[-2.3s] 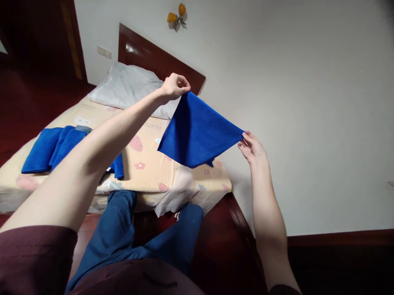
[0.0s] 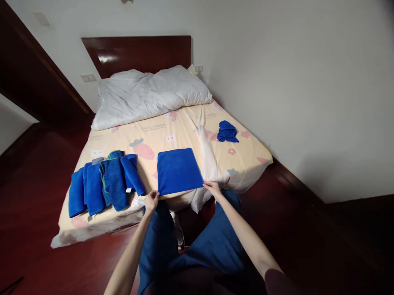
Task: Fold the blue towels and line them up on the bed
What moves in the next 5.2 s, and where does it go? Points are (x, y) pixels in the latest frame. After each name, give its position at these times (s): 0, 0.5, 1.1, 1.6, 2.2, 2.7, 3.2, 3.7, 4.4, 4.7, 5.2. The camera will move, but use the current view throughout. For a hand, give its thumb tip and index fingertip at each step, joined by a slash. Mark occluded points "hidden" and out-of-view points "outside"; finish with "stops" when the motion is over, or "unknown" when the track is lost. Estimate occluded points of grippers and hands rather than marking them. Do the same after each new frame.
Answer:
left hand: (159, 192)/(159, 193) (158, 201)/(158, 201) unknown
right hand: (201, 184)/(204, 184) (203, 191)/(206, 192) (202, 189)/(205, 193) (205, 187)/(208, 192) (204, 185)/(207, 186) (193, 158)/(195, 158) (185, 147)/(187, 147) (180, 154)/(179, 149) (200, 178)/(198, 172) (198, 181)/(194, 177) (201, 180)/(193, 176)

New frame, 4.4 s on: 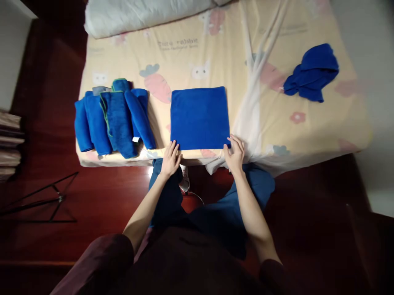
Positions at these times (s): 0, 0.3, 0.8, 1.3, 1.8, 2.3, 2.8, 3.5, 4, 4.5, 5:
left hand: (182, 155)/(180, 144) (176, 155)/(178, 147) (173, 148)/(179, 140) (171, 145)/(175, 141) (171, 138)/(172, 140) (172, 138)/(172, 142) (180, 145)/(178, 137) (178, 144)/(183, 133) (173, 151)/(178, 143) (170, 147)/(174, 141) (170, 144)/(171, 145)
right hand: (226, 146)/(225, 136) (221, 148)/(218, 142) (225, 148)/(216, 139) (230, 144)/(224, 137) (228, 132)/(229, 135) (228, 132)/(228, 134) (218, 138)/(221, 127) (223, 141)/(215, 131) (230, 147)/(222, 139) (229, 144)/(224, 139) (231, 138)/(230, 140)

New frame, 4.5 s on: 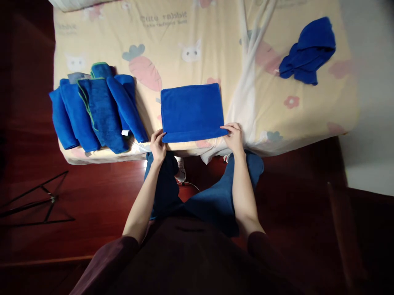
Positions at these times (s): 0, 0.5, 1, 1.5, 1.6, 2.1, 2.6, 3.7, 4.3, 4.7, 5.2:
small square blue towel: (192, 113) (193, 111) (192, 114) (192, 114) (192, 113) (191, 112) (193, 117) (192, 121) (193, 121) (192, 119) (193, 124)
left hand: (163, 139)/(166, 132) (163, 136)/(163, 136) (163, 133)/(163, 137) (173, 140)/(171, 135) (177, 141)/(178, 133) (171, 138)/(174, 126) (166, 144)/(170, 132) (163, 134)/(159, 132) (187, 146)/(190, 134) (178, 138)/(182, 126) (169, 142)/(174, 132)
right hand: (224, 132)/(219, 128) (226, 126)/(225, 129) (224, 123)/(226, 131) (220, 128)/(217, 123) (213, 132)/(210, 126) (219, 131)/(211, 121) (223, 134)/(217, 127) (225, 121)/(227, 117) (198, 139)/(191, 133) (213, 133)/(204, 120) (224, 130)/(219, 122)

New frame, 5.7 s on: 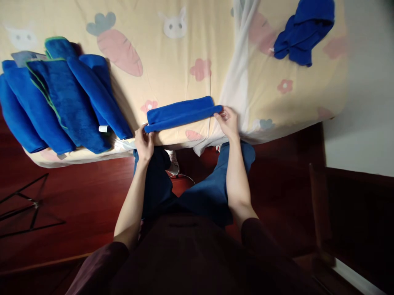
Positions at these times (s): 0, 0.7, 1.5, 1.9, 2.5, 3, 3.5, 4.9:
small square blue towel: (182, 114) (181, 114) (182, 115) (181, 117) (153, 85) (120, 96) (123, 108) (104, 69)
left hand: (151, 133)/(147, 124) (166, 130)/(162, 118) (166, 143)/(161, 140) (155, 118)/(152, 125) (122, 71)/(111, 63) (77, 81)/(61, 54) (76, 100)/(67, 85) (123, 83)/(120, 70)
right hand: (214, 114)/(213, 105) (198, 116)/(198, 101) (207, 110)/(200, 98) (208, 114)/(198, 104) (179, 118)/(177, 106) (141, 131)/(140, 119) (141, 129)/(140, 126) (123, 120)/(114, 105)

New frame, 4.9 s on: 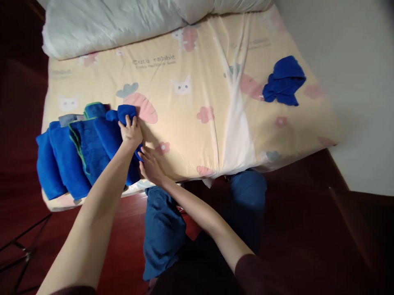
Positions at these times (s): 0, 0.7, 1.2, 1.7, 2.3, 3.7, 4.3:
small square blue towel: (129, 121) (134, 134) stops
long blue towel: (284, 81) (284, 81) (284, 81) (281, 79) (241, 137) (204, 172) (200, 179)
left hand: (142, 130)/(140, 120) (208, 154)/(211, 143) (205, 155)/(209, 145) (205, 154)/(208, 145) (208, 164)/(210, 154) (171, 265)/(181, 247) (158, 254)/(163, 245)
right hand: (140, 161)/(133, 149) (228, 135)/(224, 129) unknown

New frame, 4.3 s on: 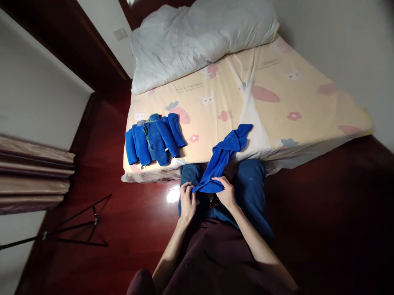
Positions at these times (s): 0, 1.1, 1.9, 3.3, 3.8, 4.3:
long blue towel: (222, 157) (228, 153) (208, 159) (190, 205) (194, 199) (198, 193)
left hand: (192, 191)/(195, 189) (213, 187)/(212, 181) (162, 176)/(163, 175) unknown
right hand: (216, 185)/(211, 180) (210, 185)/(205, 185) (244, 154)/(234, 151) (266, 224)/(261, 226) unknown

